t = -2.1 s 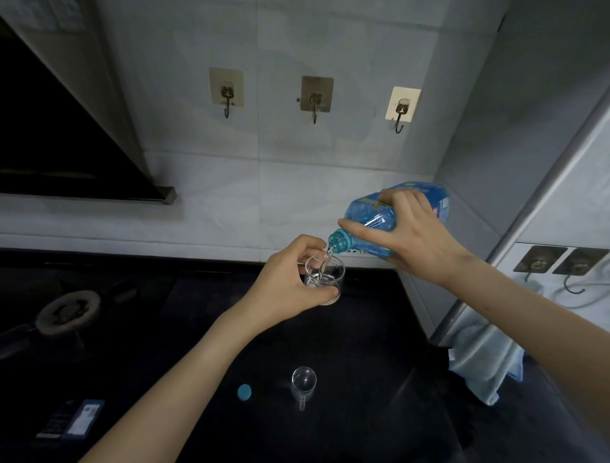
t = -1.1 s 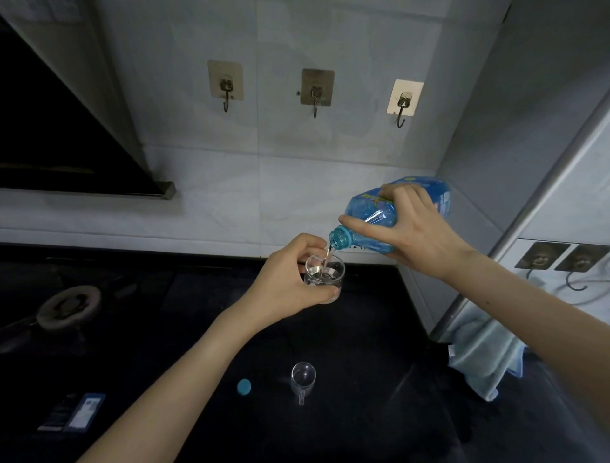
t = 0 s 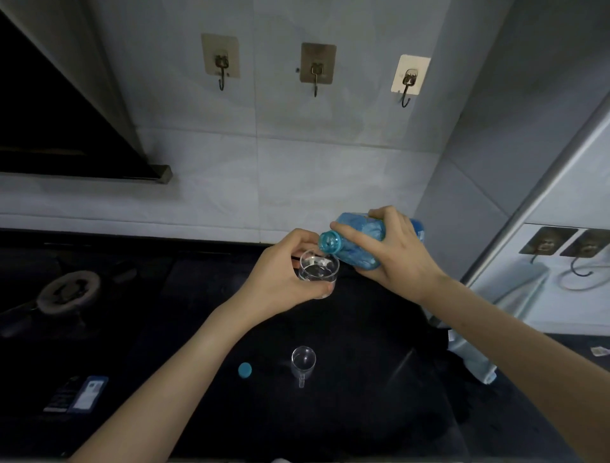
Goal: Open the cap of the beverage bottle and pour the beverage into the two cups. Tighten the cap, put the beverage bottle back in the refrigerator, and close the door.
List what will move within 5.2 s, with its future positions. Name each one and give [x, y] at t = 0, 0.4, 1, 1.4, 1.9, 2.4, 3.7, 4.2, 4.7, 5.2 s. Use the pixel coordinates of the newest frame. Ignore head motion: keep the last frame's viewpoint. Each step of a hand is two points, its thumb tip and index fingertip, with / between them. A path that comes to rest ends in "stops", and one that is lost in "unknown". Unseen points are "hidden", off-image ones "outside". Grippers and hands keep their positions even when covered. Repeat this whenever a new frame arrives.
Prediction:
blue beverage bottle: [374, 239] [353, 287] [344, 346] [345, 348] [345, 348] [344, 349] [350, 360] [352, 363] stops
light blue bottle cap: [245, 369] [245, 369] [245, 369] [245, 369] [245, 369] [245, 367] [361, 330] stops
small clear glass cup: [318, 271] [307, 293] [281, 341] [276, 349] [281, 353] stops
left hand: [332, 288]/[324, 244] [321, 312]/[311, 268] [295, 355]/[284, 329] [286, 361]/[278, 343] [290, 364]/[280, 347] [254, 376]/[246, 350] [364, 340]/[378, 322] [370, 340]/[378, 317] [377, 344]/[373, 322] [376, 342]/[368, 321]
right hand: [351, 260]/[338, 219] [336, 299]/[350, 251] [326, 346]/[355, 313] [327, 354]/[360, 324] [327, 355]/[360, 326] [327, 355]/[360, 326] [330, 362]/[359, 326] stops

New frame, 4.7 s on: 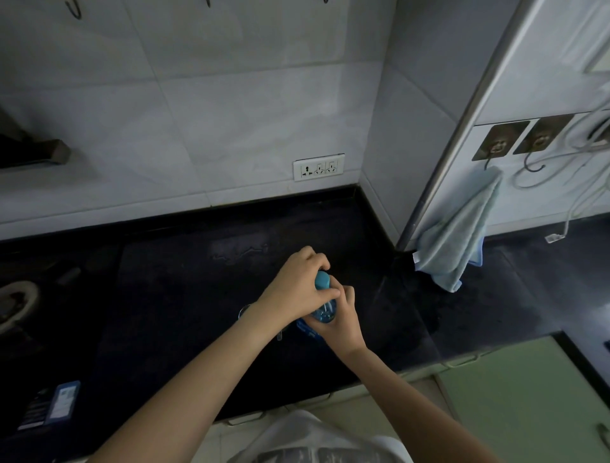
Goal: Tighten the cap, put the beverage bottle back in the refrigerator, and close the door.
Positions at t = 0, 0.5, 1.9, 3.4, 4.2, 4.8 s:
blue beverage bottle: [319, 311] [321, 311] [325, 310] [349, 239] [301, 296] hidden
light blue bottle cap: [322, 280] [322, 279] [325, 278] [360, 185] [278, 203] hidden
left hand: [338, 288]/[331, 267] [337, 286]/[327, 266] [335, 275]/[326, 264] [294, 258]/[292, 244] [295, 339]/[274, 311] unknown
right hand: [301, 316]/[322, 273] [300, 316]/[322, 273] [301, 317]/[324, 273] [335, 241]/[363, 203] [292, 317]/[282, 235] unknown

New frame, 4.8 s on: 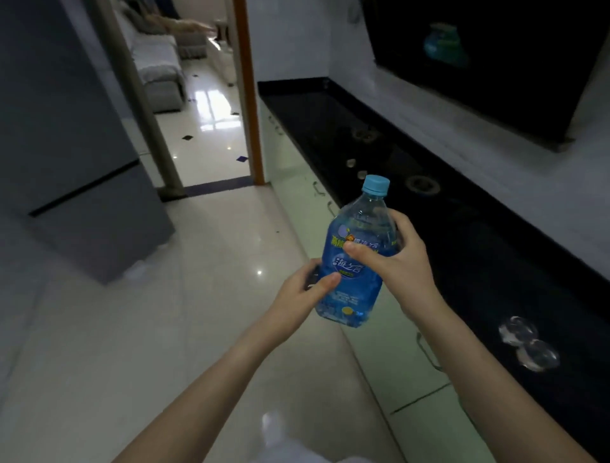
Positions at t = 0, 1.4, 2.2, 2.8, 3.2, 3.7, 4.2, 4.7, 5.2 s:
blue beverage bottle: [356, 260] outside outside outside outside outside outside outside outside
light blue bottle cap: [376, 185] outside outside outside outside outside outside outside outside
gray upper refrigerator door: [62, 105] [62, 105] [62, 105] [62, 105] [62, 105] [62, 105] [62, 105] [43, 40] [46, 40]
left hand: [339, 273]/[340, 264] outside outside outside outside outside outside outside outside
right hand: [345, 248]/[368, 212] outside outside outside outside outside outside outside outside

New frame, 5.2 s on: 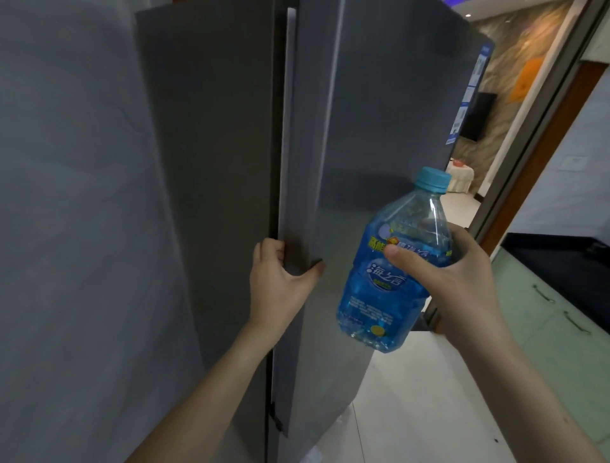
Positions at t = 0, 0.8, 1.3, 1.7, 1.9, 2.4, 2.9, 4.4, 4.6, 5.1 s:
blue beverage bottle: [395, 269] [485, 329] [604, 400] outside [584, 424] [516, 432] [540, 411] outside outside outside
light blue bottle cap: [433, 179] [545, 223] outside outside outside [609, 319] outside outside outside outside
gray upper refrigerator door: [367, 191] [388, 224] [474, 248] [481, 257] [476, 257] [464, 259] [475, 258] [533, 225] [523, 216] [519, 207]
left hand: [325, 263]/[293, 252] [394, 324]/[356, 289] [471, 355]/[447, 328] [476, 358]/[453, 327] [422, 336]/[412, 295] [400, 318]/[402, 293] [439, 331]/[429, 306] [585, 308]/[607, 289] [588, 296]/[607, 280] [598, 278]/[603, 261]
right hand: [393, 254]/[417, 221] [481, 316]/[513, 267] [592, 383]/outside [603, 407]/outside [568, 405]/outside [499, 414]/[572, 364] [523, 390]/[589, 354] outside outside outside

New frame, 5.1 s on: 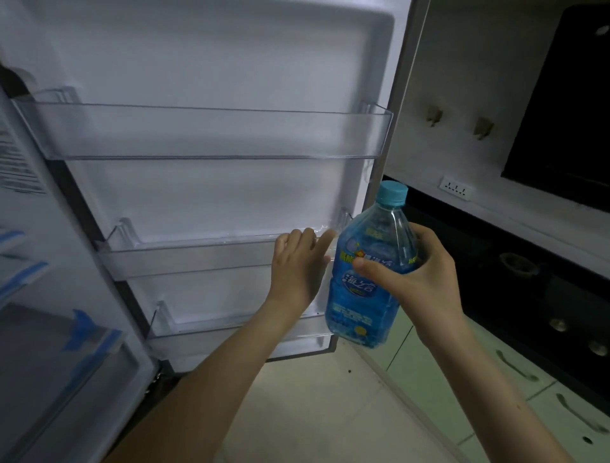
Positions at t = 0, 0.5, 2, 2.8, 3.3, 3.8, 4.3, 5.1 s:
blue beverage bottle: [371, 272] [400, 235] outside outside outside outside outside outside
light blue bottle cap: [392, 194] [414, 170] outside outside outside outside outside outside
gray upper refrigerator door: [229, 191] [203, 186] [219, 209] stops
left hand: [325, 259]/[321, 240] [323, 235]/[323, 213] outside outside outside outside outside outside
right hand: [358, 264]/[389, 225] [375, 231]/[393, 199] outside outside outside outside outside outside

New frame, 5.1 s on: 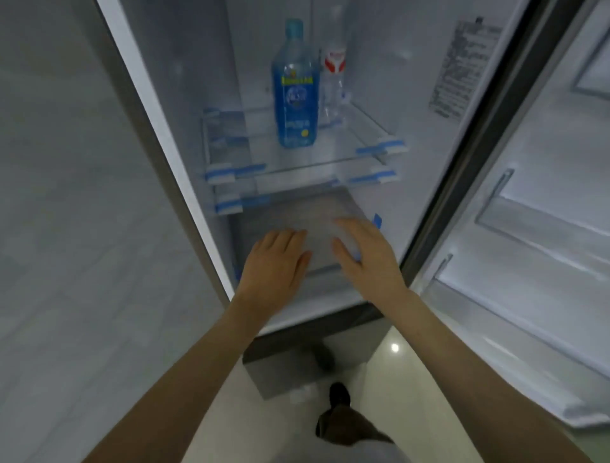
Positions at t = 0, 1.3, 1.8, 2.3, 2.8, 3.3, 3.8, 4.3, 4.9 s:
gray upper refrigerator door: [539, 215] [539, 215] [539, 215] [558, 212] [583, 236] [604, 273] [572, 283] [542, 276] [494, 280]
left hand: [306, 250]/[298, 239] outside outside outside outside/[601, 455] outside outside outside [277, 381]/[280, 379]
right hand: [334, 242]/[335, 224] outside outside outside outside outside outside outside [273, 418]/outside

